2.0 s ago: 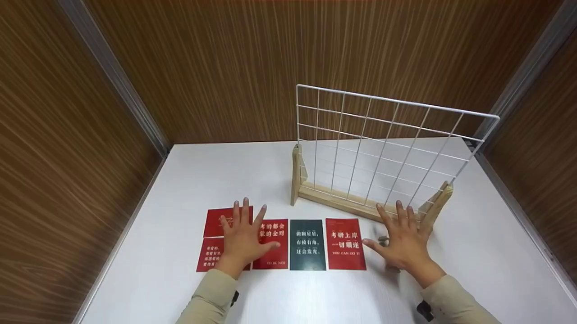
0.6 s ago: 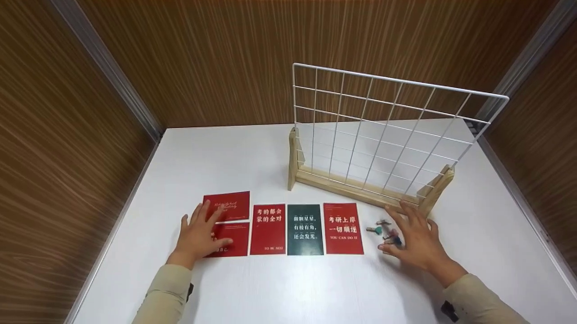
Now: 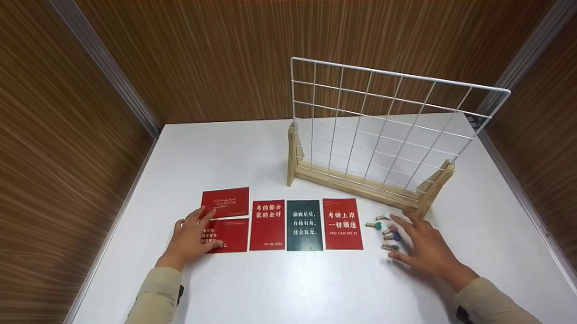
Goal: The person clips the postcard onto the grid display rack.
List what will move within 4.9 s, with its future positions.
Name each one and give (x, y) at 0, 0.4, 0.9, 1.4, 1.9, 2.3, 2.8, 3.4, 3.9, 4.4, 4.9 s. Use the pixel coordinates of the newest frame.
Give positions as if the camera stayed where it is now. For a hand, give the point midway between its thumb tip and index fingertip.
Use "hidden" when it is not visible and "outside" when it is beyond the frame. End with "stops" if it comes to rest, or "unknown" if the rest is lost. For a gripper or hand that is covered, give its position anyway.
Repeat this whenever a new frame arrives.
red postcard with four lines of Chinese text: (223, 235) (223, 235) (223, 235) (223, 235) (222, 238) (223, 239) (222, 239) (221, 237) (223, 237) (227, 227) (238, 210)
wooden clip with green heart: (390, 248) (390, 248) (390, 248) (390, 248) (390, 248) (390, 248) (390, 249) (389, 241) (387, 228) (381, 213) (380, 192)
left hand: (225, 223) (221, 224) (214, 225) (211, 225) (211, 228) (211, 228) (212, 226) (209, 225) (208, 220) (212, 209) (221, 191)
right hand: (394, 232) (397, 238) (399, 244) (398, 246) (397, 247) (397, 247) (397, 247) (395, 241) (392, 227) (386, 210) (384, 192)

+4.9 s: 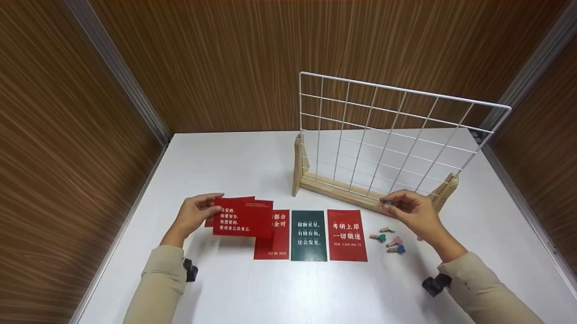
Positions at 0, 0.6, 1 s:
red postcard with four lines of Chinese text: (243, 218) (259, 194) (270, 187)
wooden clip with green heart: (384, 203) (375, 187) (373, 179)
left hand: (228, 200) (242, 179) (252, 171)
right hand: (389, 203) (383, 185) (378, 175)

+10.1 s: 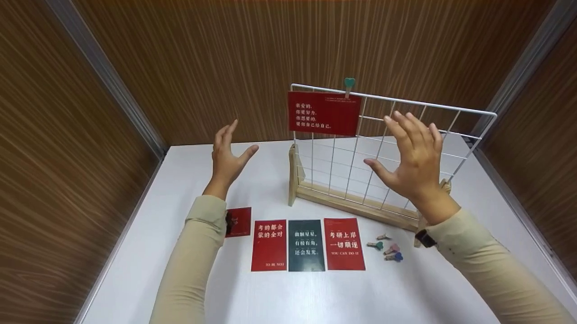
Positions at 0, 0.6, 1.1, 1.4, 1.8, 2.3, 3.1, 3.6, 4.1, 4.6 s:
left hand: (252, 132) (235, 151) (225, 172) (222, 185) (214, 198) (212, 211) (210, 218) (210, 218) (211, 222) (211, 226)
right hand: (380, 138) (386, 165) (388, 190) (388, 203) (390, 220) (390, 235) (399, 251) stops

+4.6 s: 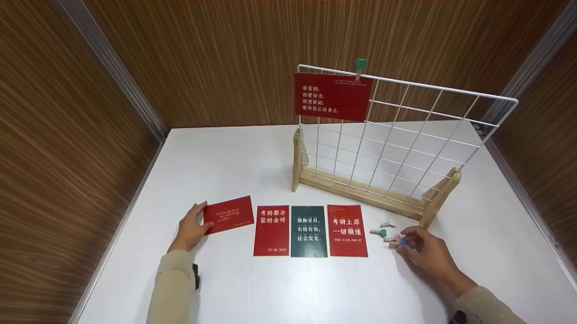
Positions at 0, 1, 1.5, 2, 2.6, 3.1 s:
red postcard with cursive English text: (228, 215) (226, 214) (218, 212) (217, 198) (236, 184) (251, 176)
wooden clip with blue heart: (398, 243) (389, 233) (390, 225) (391, 211) (393, 187) (400, 167)
left hand: (214, 210) (208, 209) (199, 203) (196, 191) (215, 174) (230, 165)
right hand: (404, 239) (393, 233) (393, 222) (396, 209) (400, 185) (407, 166)

